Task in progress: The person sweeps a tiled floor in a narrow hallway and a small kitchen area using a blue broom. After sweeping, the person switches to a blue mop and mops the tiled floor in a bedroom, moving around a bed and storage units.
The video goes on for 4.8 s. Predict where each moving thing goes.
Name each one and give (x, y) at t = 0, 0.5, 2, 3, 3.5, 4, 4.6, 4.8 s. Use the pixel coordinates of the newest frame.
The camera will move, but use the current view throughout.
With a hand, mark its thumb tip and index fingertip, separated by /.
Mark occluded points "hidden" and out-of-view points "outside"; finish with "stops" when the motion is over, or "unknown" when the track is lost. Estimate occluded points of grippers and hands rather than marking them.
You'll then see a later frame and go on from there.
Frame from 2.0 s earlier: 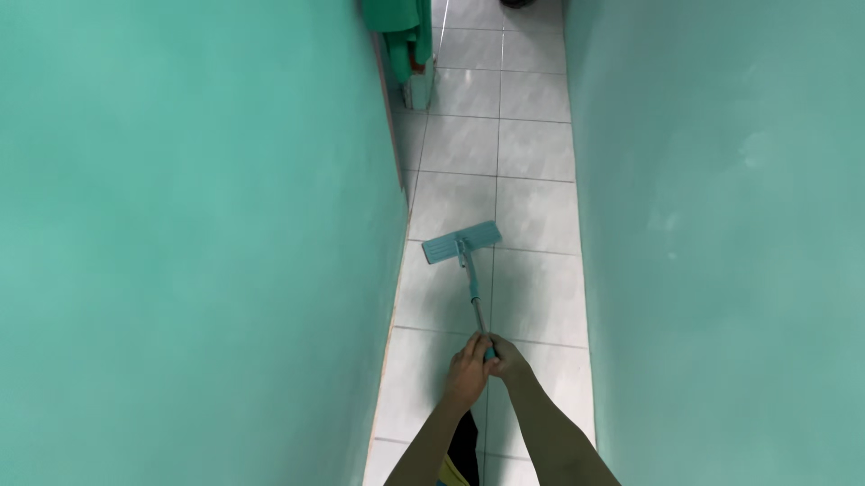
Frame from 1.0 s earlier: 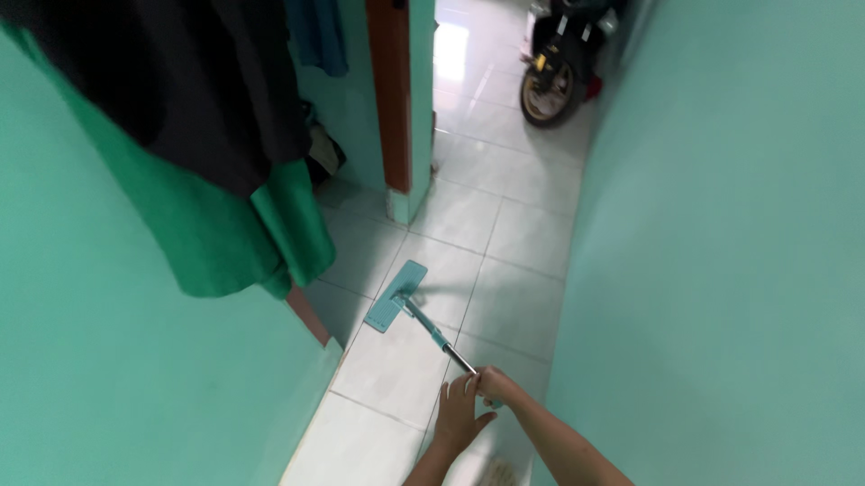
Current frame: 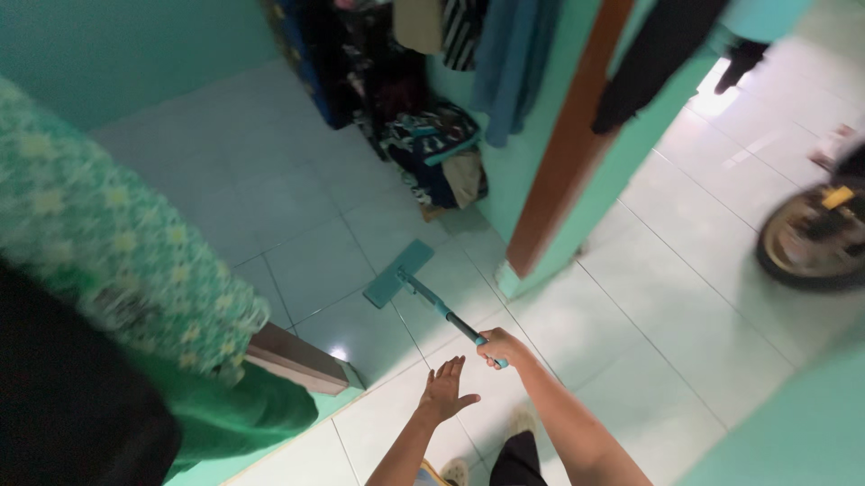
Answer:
blue flat mop: (434, 300) (398, 225) (171, 77) (54, 90) (65, 88) outside (5, 69) outside
left hand: (480, 399)/(460, 355) (457, 274)/(425, 254) (238, 94)/(219, 97) (106, 92)/(95, 98) (86, 86)/(77, 93) (30, 51)/(23, 62) (17, 48)/(15, 57) outside
right hand: (479, 353)/(476, 349) (435, 256)/(435, 258) (207, 83)/(202, 85) (92, 95)/(90, 96) (128, 79)/(121, 80) outside (64, 49)/(58, 49) (21, 58)/(15, 56)

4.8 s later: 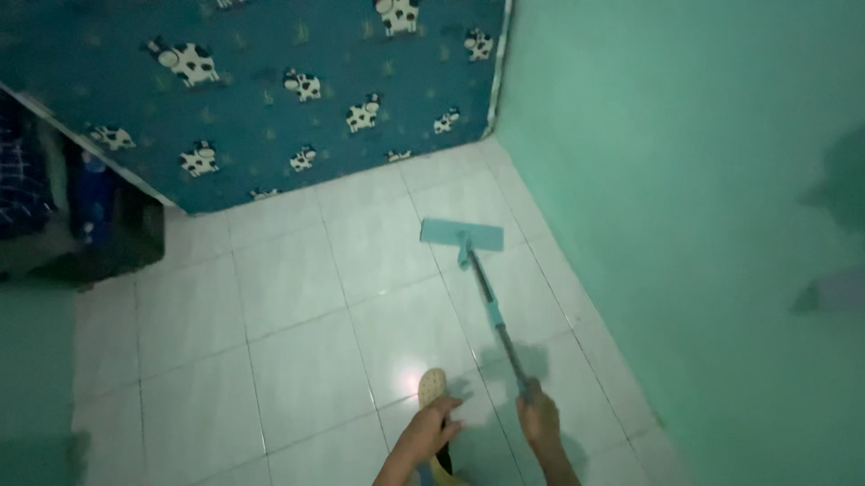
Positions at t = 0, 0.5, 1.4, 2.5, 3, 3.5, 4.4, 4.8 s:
blue flat mop: (491, 302) (487, 197) (484, 189) (412, 207) (384, 258) (362, 232) (348, 296) (294, 248)
left hand: (461, 426)/(457, 408) (457, 314)/(455, 301) (502, 362)/(489, 348) (415, 377)/(405, 363) (366, 357)/(360, 343) (376, 395)/(370, 380) (361, 465)/(354, 448) (276, 449)/(273, 434)
right hand: (520, 395)/(530, 379) (521, 249)/(522, 245) (513, 227)/(509, 219) (444, 254)/(445, 250) (438, 320)/(435, 302) (407, 274)/(404, 269) (401, 346)/(397, 329) (334, 291)/(336, 286)

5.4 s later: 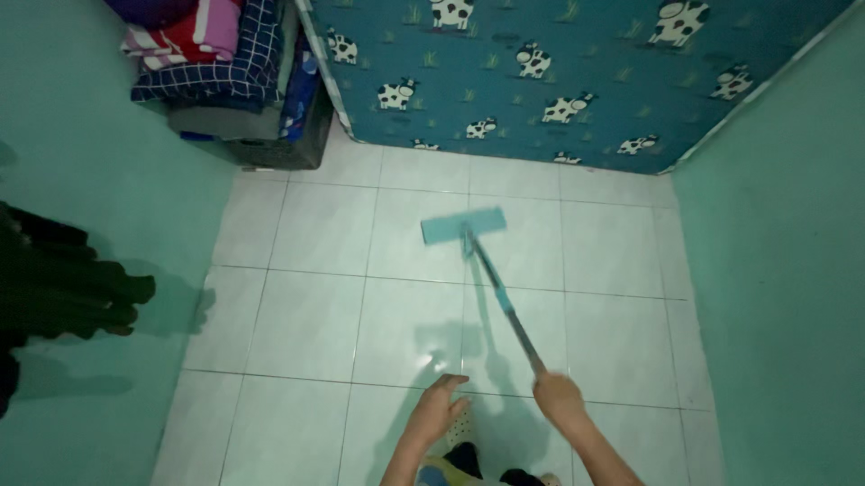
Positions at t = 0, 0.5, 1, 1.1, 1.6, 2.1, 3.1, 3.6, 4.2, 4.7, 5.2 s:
blue flat mop: (500, 292) (486, 243) (530, 413) (528, 413) (453, 251) (429, 279) (425, 331) (380, 275) (495, 401) (480, 291) (514, 297)
left hand: (467, 400)/(466, 380) (465, 432)/(460, 412) outside outside (461, 448)/(457, 426) (418, 393)/(414, 376) (416, 442)/(415, 424) (416, 447)/(408, 425) outside (489, 478)/(484, 452) (471, 379)/(471, 359)
right hand: (540, 381)/(537, 356) (508, 301)/(507, 293) outside outside (481, 303)/(480, 296) (467, 369)/(466, 340) (484, 426)/(473, 388) (407, 335)/(406, 307) outside/(552, 482) (498, 364)/(504, 342) (538, 401)/(541, 383)

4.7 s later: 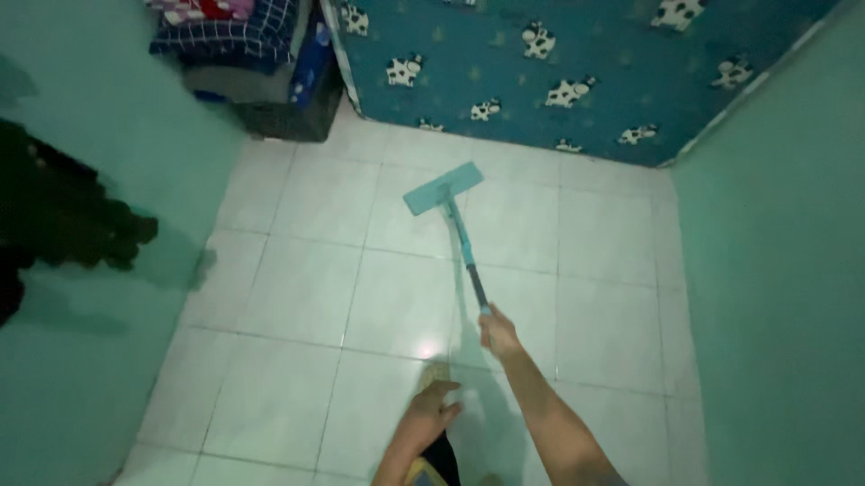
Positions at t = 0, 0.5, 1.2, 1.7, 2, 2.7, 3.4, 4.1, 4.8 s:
blue flat mop: (465, 247) (499, 257) (546, 199) (577, 307) (639, 223) (670, 282) (671, 306) (678, 256) (668, 248)
left hand: (458, 406)/(456, 385) (448, 314)/(450, 298) (470, 303)/(473, 290) (519, 313)/(523, 301) (558, 309)/(561, 297) (638, 313)/(637, 302) (645, 319)/(642, 306) (639, 334)/(635, 322) (553, 334)/(555, 320)
right hand: (478, 315)/(486, 298) (514, 352)/(519, 338) (548, 256)/(546, 258) (561, 404)/(569, 399) (618, 277)/(625, 272) (660, 372)/(665, 367) (670, 402)/(669, 399) (659, 319)/(654, 317) (664, 304)/(661, 306)

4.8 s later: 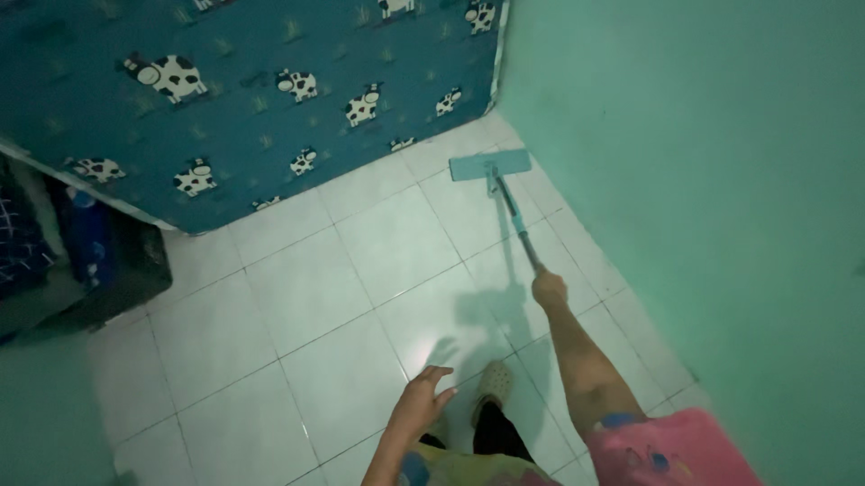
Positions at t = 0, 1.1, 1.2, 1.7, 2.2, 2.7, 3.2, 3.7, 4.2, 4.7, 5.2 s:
blue flat mop: (515, 217) (505, 301) (506, 342) (503, 477) (479, 416) (451, 361) (424, 325) (475, 328) (505, 338) (553, 313) (521, 365)
left hand: (454, 392)/(450, 372) (438, 474)/(440, 449) outside/(447, 473) outside outside outside (333, 446)/(341, 423) (362, 427)/(373, 404) (397, 419)/(404, 400) (457, 402)/(467, 383) (420, 394)/(433, 379)
right hand: (539, 269)/(540, 268) (516, 355)/(518, 354) (520, 414)/(524, 401) outside outside (472, 448)/(480, 427) (431, 399)/(427, 395) (463, 394)/(458, 397) (486, 419)/(485, 407) (524, 359)/(520, 359) (484, 434)/(489, 425)

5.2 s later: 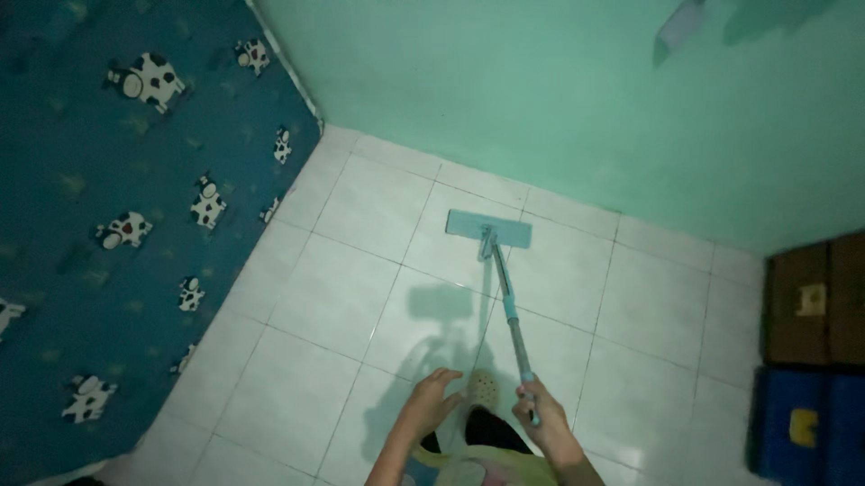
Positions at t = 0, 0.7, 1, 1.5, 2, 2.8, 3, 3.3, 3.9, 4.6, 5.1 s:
blue flat mop: (510, 305) (511, 307) (521, 271) (492, 341) (479, 277) (458, 373) (419, 316) (422, 372) (338, 384) outside outside
left hand: (460, 396)/(459, 375) (413, 403)/(416, 382) (420, 396)/(421, 376) (417, 413)/(419, 392) (406, 432)/(408, 408) outside/(436, 474) outside outside outside outside outside
right hand: (526, 378)/(524, 369) (524, 380)/(520, 378) (530, 320)/(524, 324) (506, 440)/(498, 436) (495, 335)/(488, 339) (509, 453)/(506, 429) (468, 374)/(463, 359) (482, 439)/(478, 421) (391, 420)/(385, 400) outside outside

